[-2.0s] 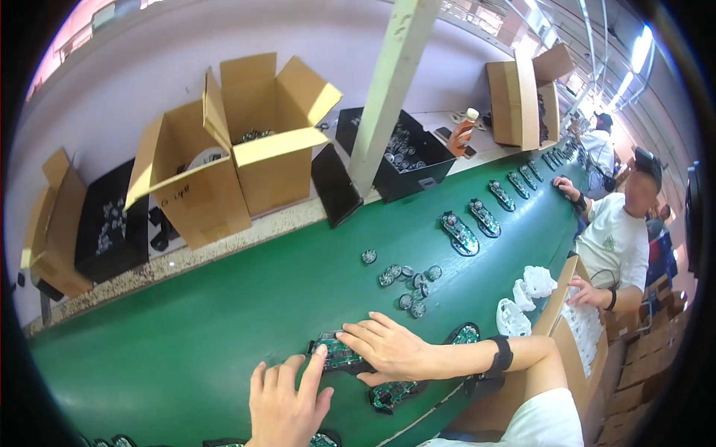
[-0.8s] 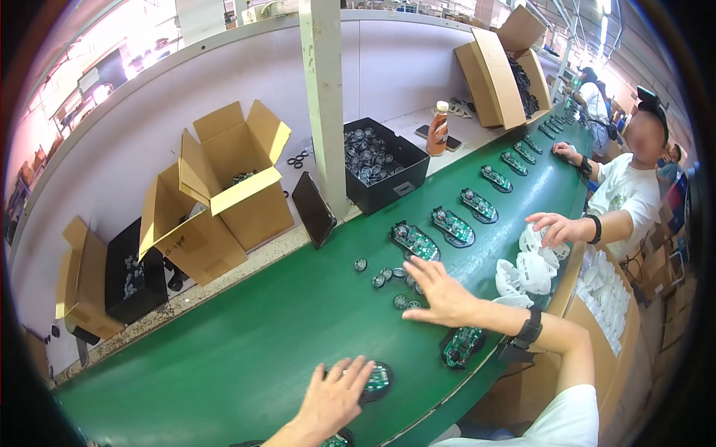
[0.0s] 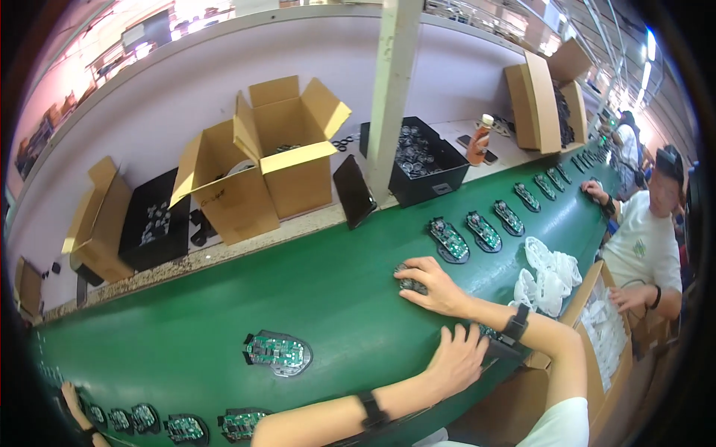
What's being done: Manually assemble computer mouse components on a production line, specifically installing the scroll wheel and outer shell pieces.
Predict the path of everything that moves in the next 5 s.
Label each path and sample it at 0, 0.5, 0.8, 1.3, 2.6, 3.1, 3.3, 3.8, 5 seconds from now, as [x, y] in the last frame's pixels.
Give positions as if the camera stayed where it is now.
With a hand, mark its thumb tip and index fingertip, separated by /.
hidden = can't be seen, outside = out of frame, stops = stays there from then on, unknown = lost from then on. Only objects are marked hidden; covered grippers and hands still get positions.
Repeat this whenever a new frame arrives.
black mouse base with green circuit board: [479, 342] [432, 355] [367, 370] [367, 367] [376, 361] [374, 358] stops
bunch of scroll wheels: [412, 280] [412, 292] [376, 320] [376, 327] [393, 316] stops
black spoked scroll wheel: hidden hidden hidden hidden [349, 338] [356, 342] [360, 346] [361, 347] [356, 343]
left hand: [470, 369]/[479, 336] [419, 372]/[440, 350] [355, 389]/[384, 368] [361, 400]/[375, 373] [371, 391]/[380, 365] [368, 385]/[379, 359] [358, 385]/[383, 362] [350, 393]/[381, 365] [367, 384]/[390, 359]
right hand: [403, 295]/[398, 276] [402, 307]/[399, 285] [373, 336]/[366, 312] [373, 324]/[369, 303] [389, 360]/[366, 343] [389, 362]/[367, 341] [411, 354]/[395, 338] [400, 385]/[398, 375] [408, 374]/[404, 367]

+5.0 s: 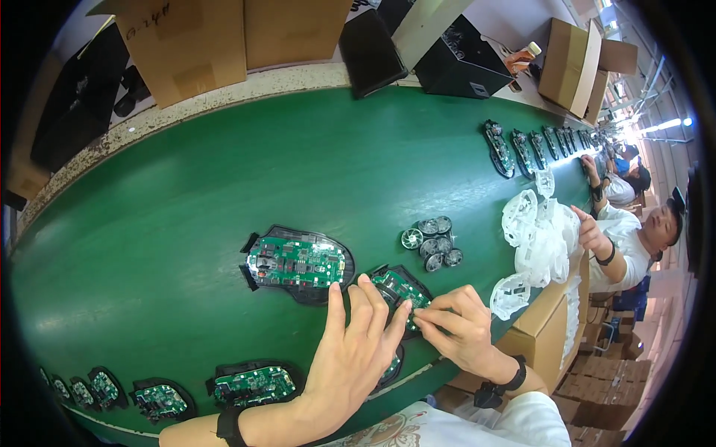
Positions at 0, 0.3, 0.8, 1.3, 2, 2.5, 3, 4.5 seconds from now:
black mouse base with green circuit board: [399, 297] [403, 298] [399, 300] [466, 145] stops
black mouse base with green circuit board: [380, 369] [380, 369] [368, 359] [367, 336] [359, 335] [366, 333] [369, 331] [378, 326]
bunch of scroll wheels: [433, 242] [433, 242] [433, 242] [433, 242] [401, 228] [393, 195] [411, 210] [411, 210]
black spoked scroll wheel: [383, 284] [383, 286] [374, 293] [451, 128] [457, 126] stops
left hand: [372, 335]/[405, 300] [352, 355]/[379, 307] [352, 378]/[377, 342] [359, 352]/[385, 318] [346, 370]/[369, 338] [341, 368]/[364, 337] [344, 362]/[366, 329] [352, 353]/[380, 320]
right hand: [420, 319]/[420, 311] [411, 335]/[427, 286] [406, 326]/[420, 261] [475, 155]/[467, 156] [381, 237]/[391, 196] [371, 227]/[358, 214] [385, 330]/[376, 323] [389, 316]/[374, 288]

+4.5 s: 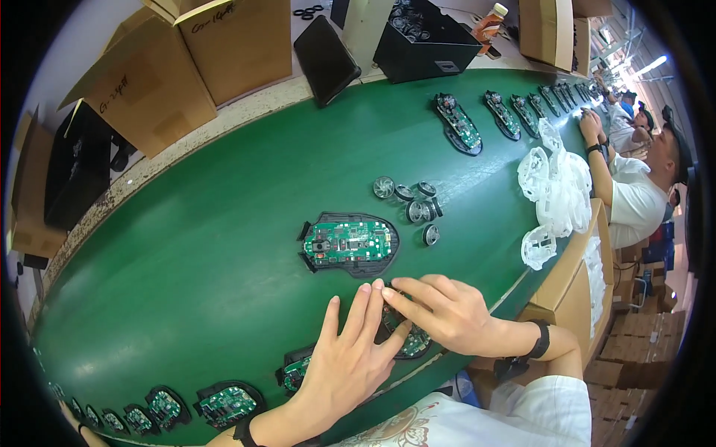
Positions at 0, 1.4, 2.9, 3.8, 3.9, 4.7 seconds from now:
black mouse base with green circuit board: [349, 244] [349, 244] [301, 249] [290, 248] [293, 249] [315, 275]
black mouse base with green circuit board: [404, 325] [389, 318] [394, 293] [375, 136] stops
bunch of scroll wheels: [413, 207] [413, 207] [413, 207] [413, 207] [413, 207] [384, 232]
black spoked scroll wheel: [389, 304] [370, 311] [373, 281] [364, 115] stops
left hand: [384, 355]/[406, 319] [366, 356]/[395, 322] [262, 270]/[288, 237] [267, 265]/[291, 234] [273, 265]/[296, 234] [295, 293]/[315, 269]
right hand: [415, 313]/[393, 288] [414, 339]/[411, 333] [389, 316]/[397, 272] [391, 172]/[414, 139] [391, 182]/[412, 147] [365, 219]/[369, 190]

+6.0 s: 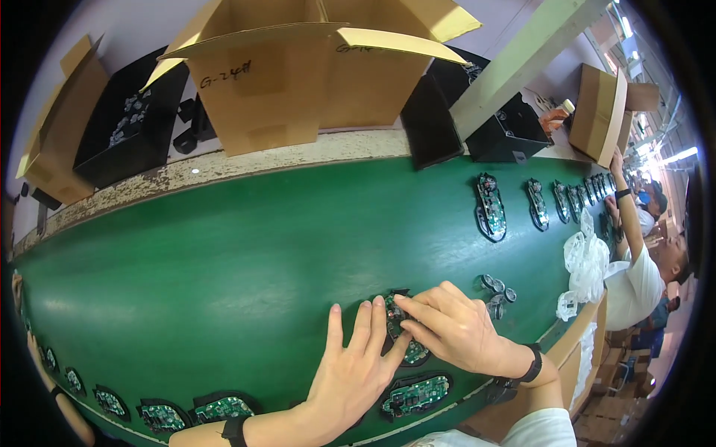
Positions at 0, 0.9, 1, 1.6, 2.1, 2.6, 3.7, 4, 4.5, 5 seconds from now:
black mouse base with green circuit board: [403, 327] [406, 326] [406, 325] [380, 337] [383, 333] [386, 332] [391, 328] [393, 326] [390, 323] [430, 226]
black spoked scroll wheel: [397, 311] [400, 308] [398, 312] [364, 335] [366, 331] [369, 329] [374, 323] [375, 322] [375, 318] [421, 210]
left hand: [379, 357]/[400, 324] [378, 345]/[408, 318] [372, 347]/[404, 321] [341, 373]/[386, 344] [344, 372]/[387, 341] [346, 370]/[391, 339] [351, 364]/[394, 335] [348, 363]/[395, 335] [350, 361]/[397, 332] [404, 403]/[425, 360]
right hand: [406, 324]/[401, 298] [419, 319]/[403, 296] [422, 323]/[406, 300] [400, 359]/[404, 348] [400, 356]/[404, 345] [406, 355]/[408, 344] [416, 349]/[415, 337] [416, 349]/[414, 336] [403, 363]/[404, 327] [420, 260]/[439, 223]

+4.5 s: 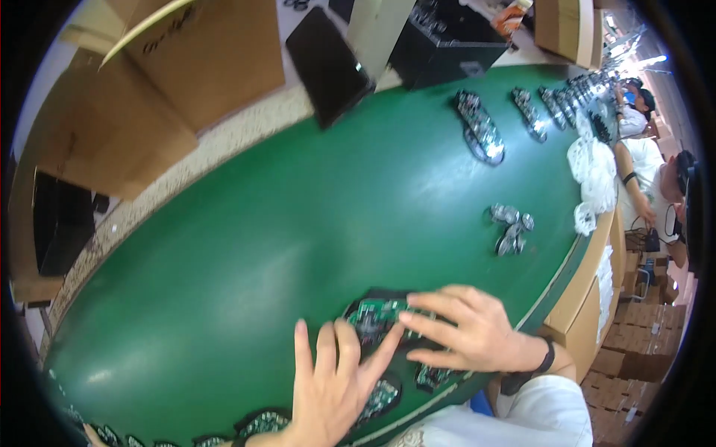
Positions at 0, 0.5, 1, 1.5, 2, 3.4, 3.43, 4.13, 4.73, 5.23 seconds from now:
black mouse base with green circuit board: [386, 317] [402, 173] [423, 165] stops
black mouse base with green circuit board: [440, 369] [440, 369] [456, 334] [359, 321] [349, 327] [363, 317] [364, 316] [363, 310] [338, 329] [339, 328]
bunch of scroll wheels: [511, 228] [511, 228] [496, 211] [424, 279] [425, 295] hidden hidden [457, 270] stops
black spoked scroll wheel: [364, 322] [382, 157] [400, 148] stops
black spoked scroll wheel: hidden hidden hidden hidden [402, 306] [344, 306] [345, 306] [346, 297] [312, 334] [315, 333]
left hand: [357, 364]/[400, 321] [432, 389]/[443, 341] [431, 339]/[467, 300] [350, 326]/[375, 293] [318, 350]/[354, 316] [344, 346]/[369, 305] [344, 346]/[369, 304] [342, 336]/[368, 303] [308, 375]/[348, 333] [313, 374]/[349, 333]
right hand: [419, 348]/[406, 313] [407, 219]/[417, 167] [516, 208]/[524, 183] [417, 287]/[409, 263] [408, 307]/[397, 291] [378, 306]/[348, 286] [379, 305]/[348, 286] [382, 308]/[353, 284] [387, 335]/[382, 327] [381, 340]/[373, 332]

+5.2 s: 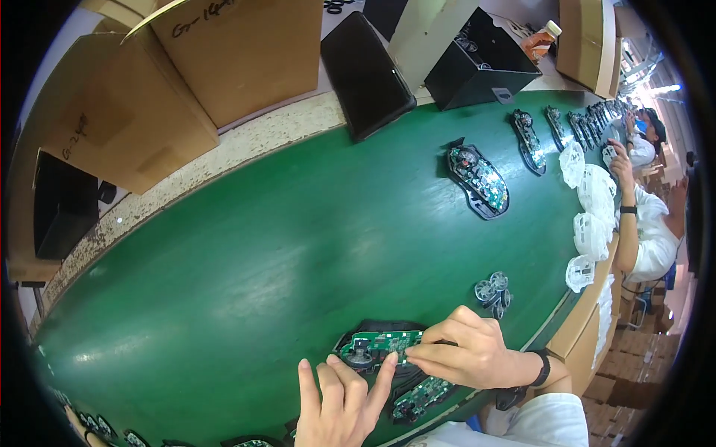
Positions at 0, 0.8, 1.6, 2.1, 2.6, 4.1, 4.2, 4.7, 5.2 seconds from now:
black mouse base with green circuit board: [384, 349] [390, 341] [398, 276] [455, 223] stops
black mouse base with green circuit board: [425, 396] [425, 396] [425, 396] [425, 396] [425, 396] [401, 352] [403, 350] [408, 349] [412, 346]
black spoked scroll wheel: [360, 355] [367, 349] [373, 275] [441, 216] stops
black spoked scroll wheel: hidden hidden hidden hidden hidden [453, 321] [448, 324] [401, 336] [411, 337]
left hand: [348, 395]/[391, 353] [359, 390]/[399, 346] [369, 407]/[379, 383] unknown
right hand: [417, 358]/[413, 351] [434, 346]/[426, 337] [402, 306]/[409, 264] [486, 271]/[509, 234] [506, 270]/[517, 250] [456, 328]/[452, 311] [452, 331]/[447, 314] [424, 343]/[408, 337] [425, 342]/[419, 325]

